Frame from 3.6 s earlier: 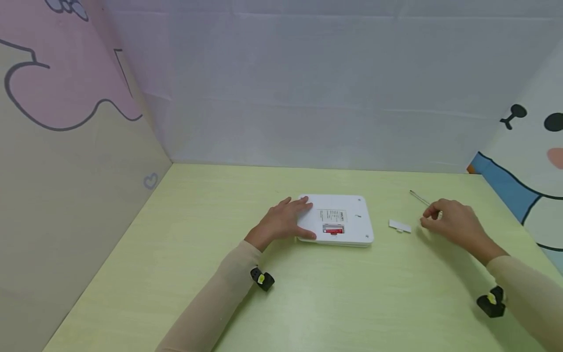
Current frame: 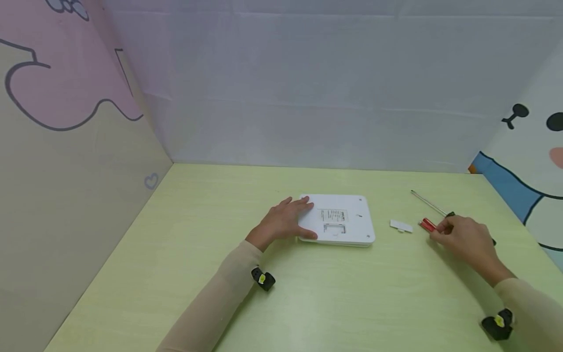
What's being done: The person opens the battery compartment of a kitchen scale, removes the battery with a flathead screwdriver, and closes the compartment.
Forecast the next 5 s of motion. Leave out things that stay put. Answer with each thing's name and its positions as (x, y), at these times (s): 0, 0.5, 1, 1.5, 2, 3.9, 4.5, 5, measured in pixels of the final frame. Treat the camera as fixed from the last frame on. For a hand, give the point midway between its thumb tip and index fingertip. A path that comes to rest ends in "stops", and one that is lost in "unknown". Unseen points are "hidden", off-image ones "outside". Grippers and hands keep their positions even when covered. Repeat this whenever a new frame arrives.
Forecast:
white battery compartment cover: (401, 226) (401, 226) (401, 226) (401, 226) (400, 225) (380, 211) (347, 217) (334, 226)
right hand: (432, 235) (433, 237) (431, 234) (411, 234) (404, 233) (386, 219) (354, 224) (341, 233)

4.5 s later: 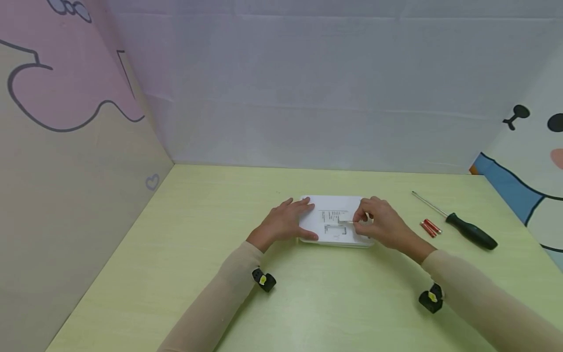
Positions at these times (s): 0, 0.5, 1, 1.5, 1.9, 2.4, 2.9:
white battery compartment cover: (347, 218) (335, 227) stops
right hand: (355, 225) (342, 234) (341, 235) (340, 235) (337, 216) (339, 213) unknown

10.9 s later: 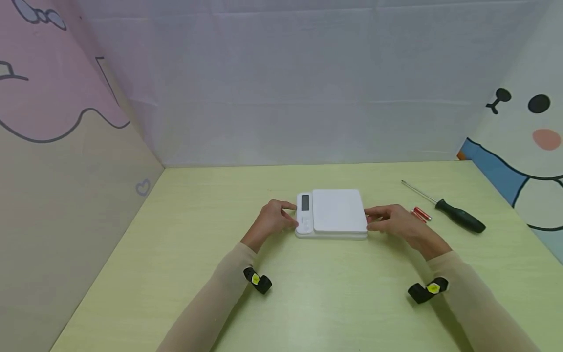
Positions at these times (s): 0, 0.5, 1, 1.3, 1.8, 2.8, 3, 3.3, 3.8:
left hand: (296, 217) (297, 218) (294, 203) (298, 190) (304, 194) (296, 206) (295, 208) (295, 211) unknown
right hand: (363, 218) (364, 218) (369, 228) (366, 242) (363, 245) (366, 237) (366, 235) (365, 232) unknown

